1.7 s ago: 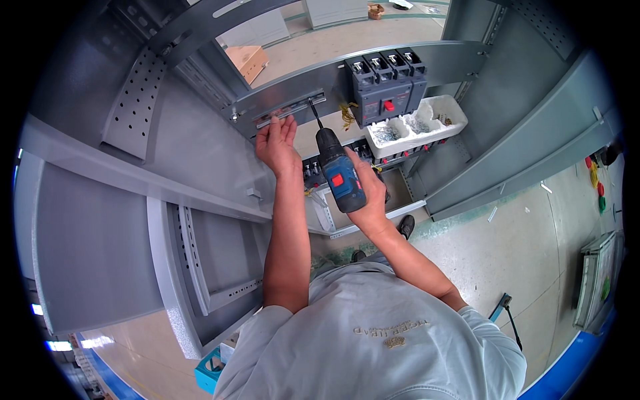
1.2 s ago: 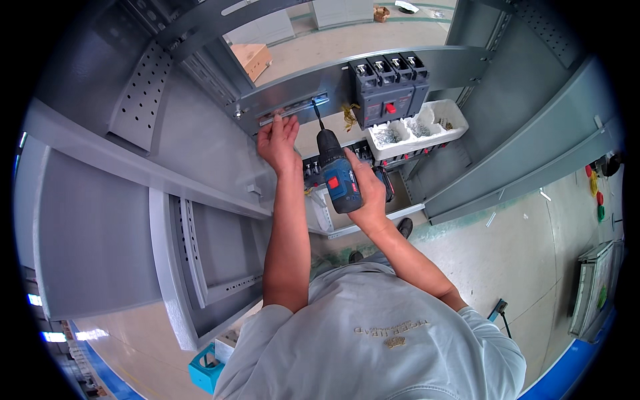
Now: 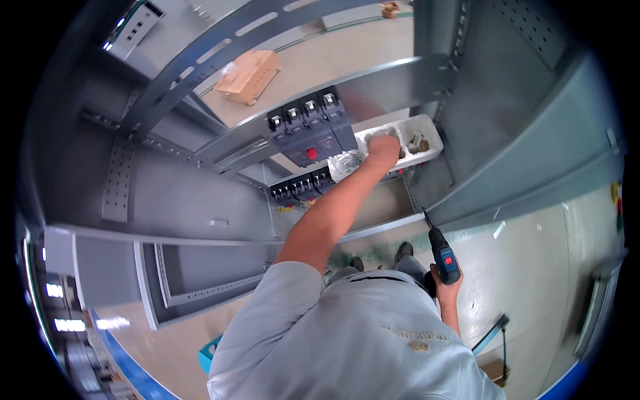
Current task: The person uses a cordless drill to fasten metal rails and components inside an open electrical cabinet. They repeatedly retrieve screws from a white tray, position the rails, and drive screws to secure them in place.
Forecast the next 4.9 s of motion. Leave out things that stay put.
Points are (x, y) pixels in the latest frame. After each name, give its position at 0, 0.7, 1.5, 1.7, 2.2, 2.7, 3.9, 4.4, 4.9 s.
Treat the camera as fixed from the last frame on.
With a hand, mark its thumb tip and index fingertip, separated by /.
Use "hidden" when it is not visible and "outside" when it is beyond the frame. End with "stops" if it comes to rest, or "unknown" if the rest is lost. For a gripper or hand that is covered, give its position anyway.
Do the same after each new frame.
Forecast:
blue and black cordless drill: (443, 259) (453, 239) (341, 236) (317, 246) (323, 247) (314, 242) (270, 218) (265, 222) (256, 225)
small silver screw: hidden hidden (257, 191) (248, 193) (247, 191) (246, 190) (235, 158) (235, 159) (225, 166)
left hand: (391, 150)/(391, 148) (389, 149)/(390, 147) (252, 194)/(257, 191) (243, 195)/(247, 193) (244, 194)/(248, 191) (242, 192)/(247, 188) (240, 156)/(245, 151) (240, 160)/(247, 155) (234, 169)/(258, 158)
right hand: (433, 268)/(443, 254) (445, 252)/(450, 235) (332, 255)/(334, 226) (307, 260)/(311, 230) (309, 261)/(315, 246) (302, 258)/(304, 244) (275, 223)/(272, 199) (271, 225)/(266, 202) (261, 228)/(257, 203)

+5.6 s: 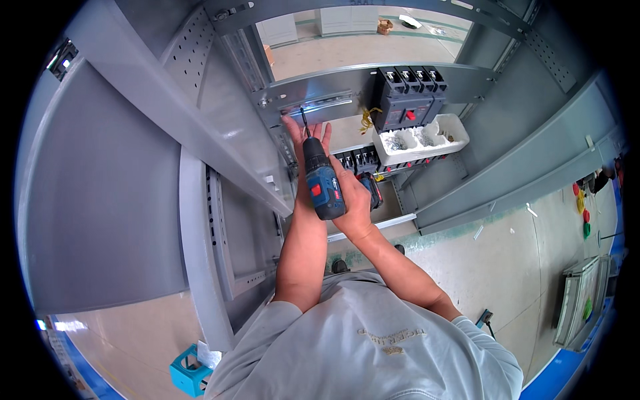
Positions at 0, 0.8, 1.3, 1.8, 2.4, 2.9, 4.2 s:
blue and black cordless drill: (323, 182) (360, 218) (448, 264) (464, 232) (474, 240) (487, 247) (513, 204)
left hand: (283, 123)/(300, 110) (280, 120)/(301, 117) (378, 201)/(376, 205) unknown
right hand: (328, 189)/(335, 156) (356, 229)/(370, 193) (447, 270)/(455, 257) (464, 240)/(467, 222) (476, 249)/(478, 230) (486, 257)/(491, 240) (509, 215)/(509, 190)

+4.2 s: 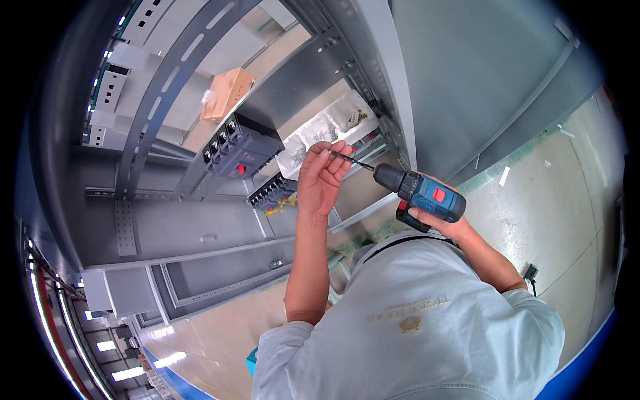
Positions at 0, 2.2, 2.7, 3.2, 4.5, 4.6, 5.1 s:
blue and black cordless drill: (423, 194) (443, 160) (440, 162) (435, 164) (414, 166) (407, 157) (395, 135)
slotted metal DIN rail: hidden hidden hidden (57, 333) (313, 81) (312, 79) (308, 82)
small silver screw: (329, 152) (338, 121) (335, 127) (328, 137) (348, 101) (342, 95) (331, 80)
right hand: (414, 213)/(413, 177) (443, 188)/(424, 176) (438, 188)/(421, 178) (433, 190)/(416, 175) (396, 181)/(399, 163) (391, 172)/(393, 156) (380, 149)/(383, 137)

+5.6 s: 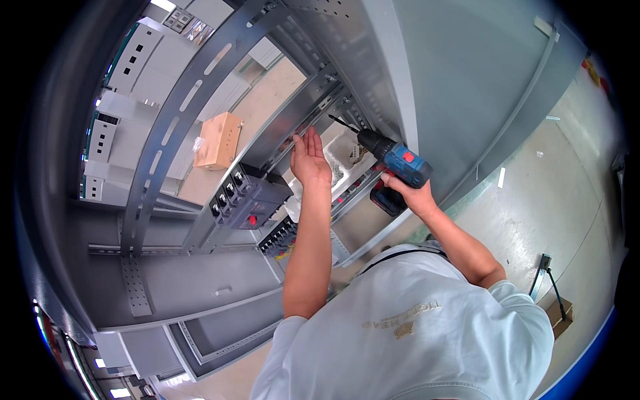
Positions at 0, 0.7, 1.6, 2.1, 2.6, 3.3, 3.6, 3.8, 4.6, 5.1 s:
blue and black cordless drill: (397, 161) (390, 156) (386, 158) (384, 158) (384, 158) (381, 156) (379, 157) (381, 155) (381, 153) (393, 161)
left hand: (293, 136)/(300, 133) (294, 136)/(299, 133) (293, 137)/(298, 133) (293, 137)/(298, 134) (293, 137)/(298, 134) (295, 137)/(303, 138) (293, 137)/(304, 141) (295, 136)/(303, 140) (296, 136)/(308, 139) (320, 163)/(322, 165)
right hand: (385, 178)/(385, 164) (378, 172)/(379, 158) (378, 171)/(383, 146) (379, 171)/(382, 146) (378, 169)/(382, 144) (376, 168)/(379, 141) (375, 168)/(378, 140) (376, 166)/(379, 139) (375, 166)/(379, 138) (384, 175)/(389, 145)

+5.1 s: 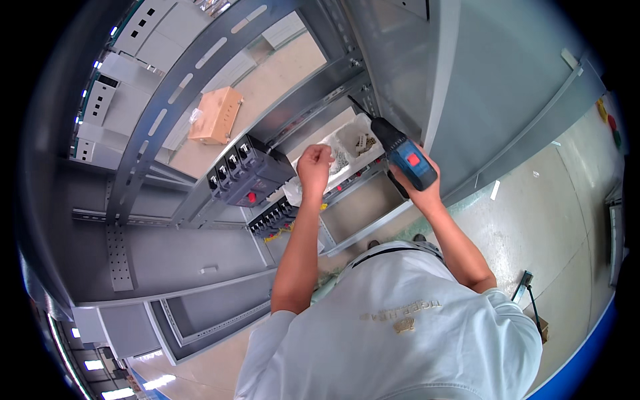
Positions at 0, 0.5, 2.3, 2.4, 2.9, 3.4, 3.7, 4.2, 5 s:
blue and black cordless drill: (405, 156) (424, 191) (414, 200) (414, 197) (396, 175) (389, 163) (384, 160) (381, 161) (363, 174)
small silver screw: hidden hidden (332, 170) (331, 169) (316, 134) (318, 116) (316, 113) stops
left hand: (327, 147)/(328, 149) (338, 165)/(337, 162) (328, 168)/(335, 170) (326, 165)/(334, 167) (289, 129)/(316, 135) (286, 124)/(304, 127) stops
right hand: (394, 168)/(403, 140) (414, 207)/(421, 178) (407, 217)/(407, 203) (407, 215)/(406, 202) (385, 192)/(385, 181) (375, 180)/(376, 169) (372, 177)/(374, 165) (368, 178)/(374, 153) (364, 180)/(367, 149)

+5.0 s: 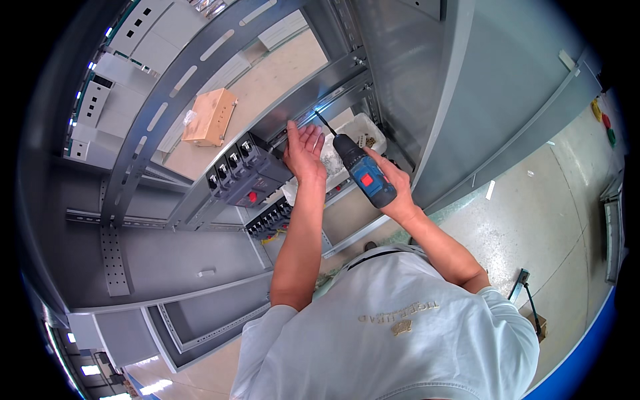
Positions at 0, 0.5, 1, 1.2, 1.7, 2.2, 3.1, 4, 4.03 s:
blue and black cordless drill: (365, 173) (363, 172) (362, 173) (363, 170) (379, 185) (393, 194) (390, 189) (350, 187) (350, 187)
small silver screw: hidden hidden hidden hidden hidden (325, 146) (311, 149) (289, 132) (289, 132)
left hand: (289, 124)/(301, 124) (336, 152)/(335, 152) (344, 159)/(343, 158) (341, 157)/(340, 157) (343, 161)/(339, 159) (325, 147)/(331, 147) (306, 152)/(313, 149) (292, 136)/(295, 130) (292, 136)/(295, 130)
right hand: (366, 180)/(369, 148) (365, 178)/(366, 146) (366, 178)/(367, 144) (366, 178)/(367, 144) (379, 194)/(381, 163) (384, 209)/(389, 176) (378, 210)/(379, 187) (355, 191)/(351, 162) (355, 191)/(350, 162)

